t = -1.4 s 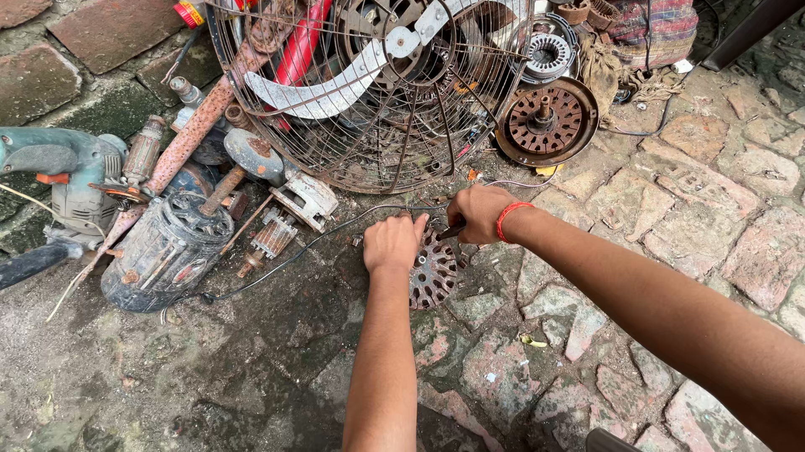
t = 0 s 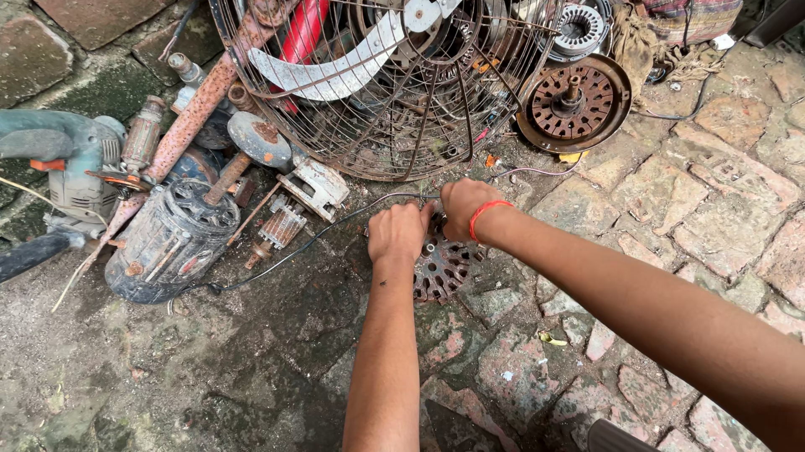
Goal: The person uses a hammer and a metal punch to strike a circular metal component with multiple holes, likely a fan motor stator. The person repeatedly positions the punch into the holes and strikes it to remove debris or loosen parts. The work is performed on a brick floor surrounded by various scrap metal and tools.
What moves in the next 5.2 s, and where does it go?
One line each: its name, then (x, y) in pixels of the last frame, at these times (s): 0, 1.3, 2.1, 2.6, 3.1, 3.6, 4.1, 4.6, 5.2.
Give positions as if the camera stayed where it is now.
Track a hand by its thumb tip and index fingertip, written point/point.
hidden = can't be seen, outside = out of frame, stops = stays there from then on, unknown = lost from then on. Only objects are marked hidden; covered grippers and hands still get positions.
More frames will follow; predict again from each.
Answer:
round slotted metal stator: (431, 254) (430, 256) (426, 257) (425, 262) (427, 264) (415, 266) stops
dark metal punch: (439, 223) (447, 214) (443, 220) (440, 224) (461, 205) (460, 221) (455, 231) (456, 224) (469, 199)
right hand: (452, 226)/(457, 204) (474, 229)/(476, 224) (445, 221)/(456, 202) (459, 228)/(454, 208) (463, 207)/(481, 219) (452, 241)/(451, 232) (446, 250)/(443, 239) (448, 242)/(447, 232) (447, 213)/(450, 215)

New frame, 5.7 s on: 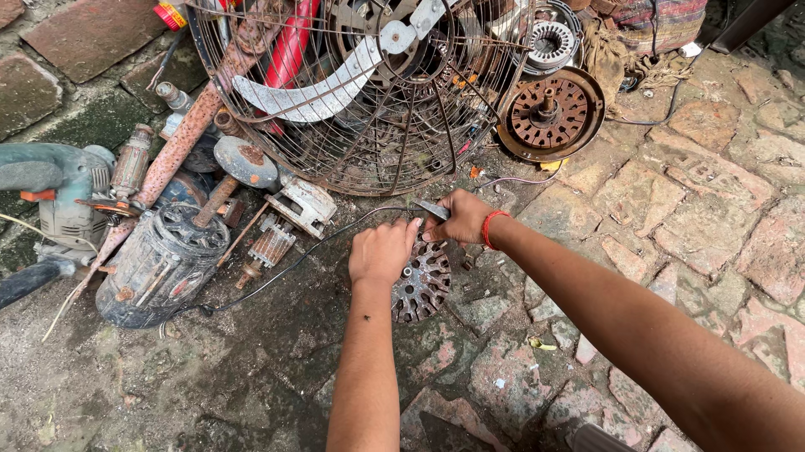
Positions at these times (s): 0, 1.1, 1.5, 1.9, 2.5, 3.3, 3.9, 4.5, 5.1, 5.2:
round slotted metal stator: (409, 276) (415, 277) (414, 277) (406, 276) (404, 272) (409, 259) (417, 272) (410, 265) stops
dark metal punch: (439, 212) (437, 216) (437, 217) (439, 213) (434, 211) (457, 233) (445, 224) (444, 214) (436, 220) (435, 220)
left hand: (417, 221)/(400, 236) (422, 222)/(405, 240) (415, 220)/(401, 232) (404, 216)/(394, 233) (409, 215)/(389, 231) (387, 210)/(382, 245) (408, 220)/(391, 251) (392, 217)/(380, 250) stops
right hand: (426, 240)/(433, 234) (434, 239)/(446, 230) (435, 243)/(446, 233) (420, 238)/(423, 230) (414, 231)/(423, 230) (448, 258)/(450, 253) (439, 249)/(442, 238) (432, 223)/(432, 225) (429, 227)/(427, 227) (428, 228)/(426, 228)

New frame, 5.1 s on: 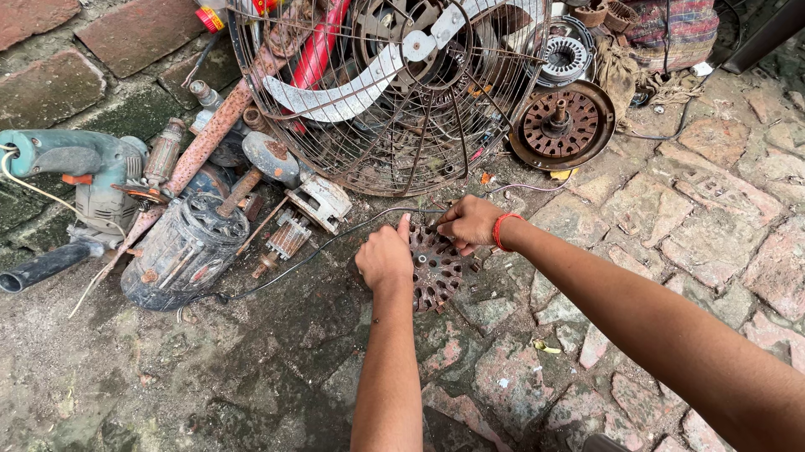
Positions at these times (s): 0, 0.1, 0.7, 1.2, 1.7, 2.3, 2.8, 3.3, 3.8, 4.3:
round slotted metal stator: (421, 264) (421, 264) (429, 266) (433, 267) (431, 269) (426, 270) (431, 269) (433, 277) (424, 279) (408, 281)
dark metal punch: (448, 222) (447, 222) (440, 227) (439, 227) (438, 227) (456, 233) (438, 237) (451, 245) (448, 245) (455, 223)
left hand: (406, 217)/(395, 252) (406, 217)/(396, 252) (413, 218)/(401, 251) (418, 219)/(405, 249) (422, 219)/(406, 249) (419, 219)/(401, 245) (425, 220)/(407, 250) (437, 226)/(415, 247) (428, 227)/(405, 251) (419, 228)/(398, 245)
right hand: (441, 229)/(439, 229) (440, 230)/(437, 230) (437, 228)/(451, 235) (437, 231)/(453, 230) (441, 236)/(460, 238) (456, 228)/(460, 231) (446, 230)/(463, 220) (455, 243)/(476, 211) (440, 248)/(460, 249) (442, 244)/(436, 240)

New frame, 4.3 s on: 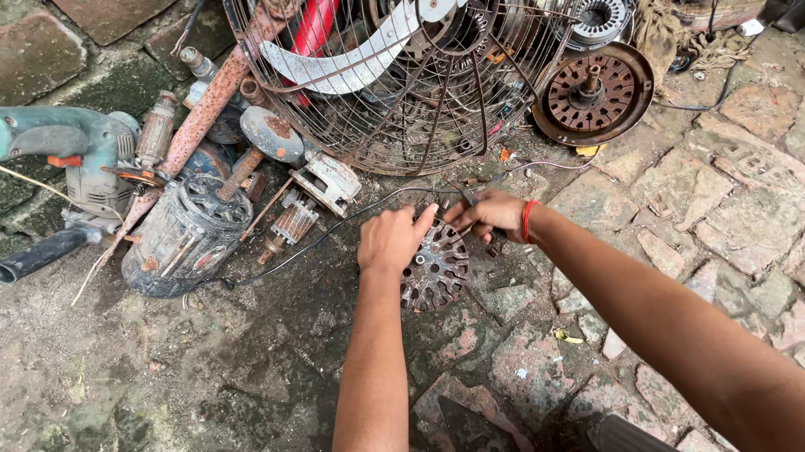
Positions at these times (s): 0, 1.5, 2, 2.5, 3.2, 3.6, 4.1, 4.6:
round slotted metal stator: (423, 264) (427, 241) (445, 259) (439, 249) (441, 250) stops
dark metal punch: (473, 201) (474, 212) (472, 216) (484, 206) (462, 210) (462, 211) (453, 211) (439, 207)
left hand: (434, 207)/(411, 225) (398, 193)/(394, 228) (419, 195)/(407, 222) (423, 193)/(410, 239) (423, 192)/(409, 234) (425, 195)/(413, 239) (431, 194)/(416, 232) (430, 199)/(415, 233)
right hand: (458, 224)/(451, 219) (451, 238)/(462, 225) (458, 244)/(459, 226) (443, 195)/(458, 214) (446, 206)/(458, 218) (446, 206)/(461, 218) (446, 210)/(463, 216) (450, 209)/(464, 205)

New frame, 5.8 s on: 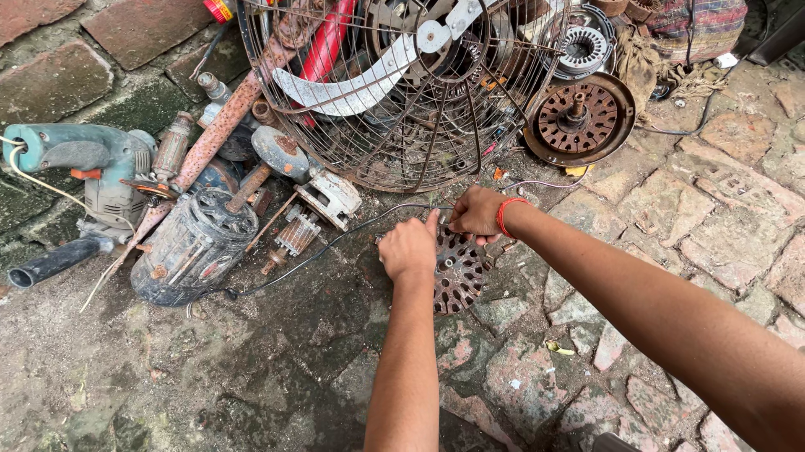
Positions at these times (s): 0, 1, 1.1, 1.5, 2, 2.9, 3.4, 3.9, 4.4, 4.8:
round slotted metal stator: (448, 266) (452, 272) (452, 273) (448, 274) (449, 274) (447, 278) (421, 282) (418, 287) (418, 284) (419, 273)
dark metal punch: (459, 227) (447, 235) (449, 237) (485, 226) (477, 240) (470, 240) (479, 218) (459, 239) (471, 216) (484, 227)
left hand: (434, 212)/(419, 247) (442, 215)/(426, 247) (443, 216)/(428, 243) (455, 220)/(432, 242) (454, 218)/(430, 244) (451, 219)/(428, 246) (422, 219)/(404, 247) (425, 223)/(407, 252) (424, 221)/(407, 249) (407, 215)/(397, 252)
right hand: (452, 229)/(455, 230) (449, 228)/(463, 231) (454, 230)/(467, 233) (468, 226)/(475, 234) (466, 238)/(471, 244) (459, 240)/(472, 245) (460, 234)/(462, 226) (444, 250)/(433, 244) (446, 231)/(452, 224) (462, 204)/(461, 217)

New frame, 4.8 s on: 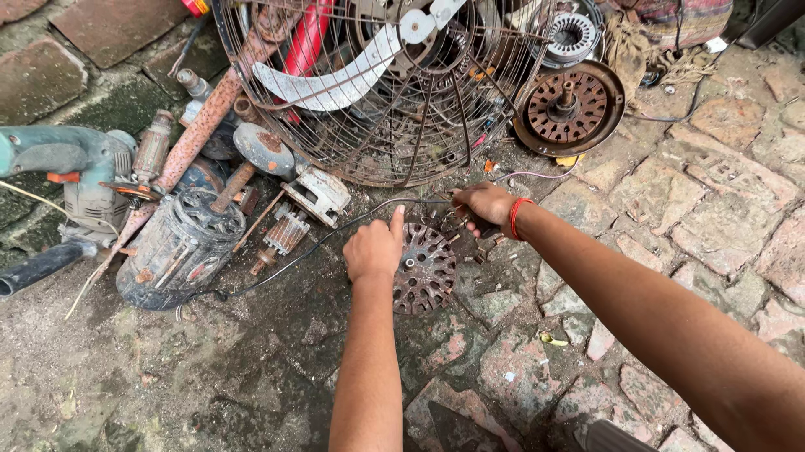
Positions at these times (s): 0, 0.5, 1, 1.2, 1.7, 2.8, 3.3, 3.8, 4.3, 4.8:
round slotted metal stator: (413, 266) (436, 263) (443, 263) (442, 264) (444, 264) (440, 265) (440, 263) stops
dark metal punch: (477, 218) (465, 222) (466, 228) (465, 228) (463, 230) (482, 224) (465, 227) (457, 221) stops
left hand: (398, 209)/(389, 246) (414, 211)/(405, 244) (420, 212)/(411, 254) (419, 212)/(409, 252) (422, 211)/(412, 248) (418, 211)/(408, 252) (416, 210)/(408, 251) (412, 208)/(403, 248) (413, 210)/(405, 251) (412, 208)/(402, 245)
right hand: (454, 196)/(453, 209) (458, 220)/(455, 223) (460, 226)/(458, 230) (460, 225)/(457, 229) (461, 227)/(457, 230) (471, 222)/(466, 226) (457, 222)/(456, 226) (460, 227)/(455, 221) stops

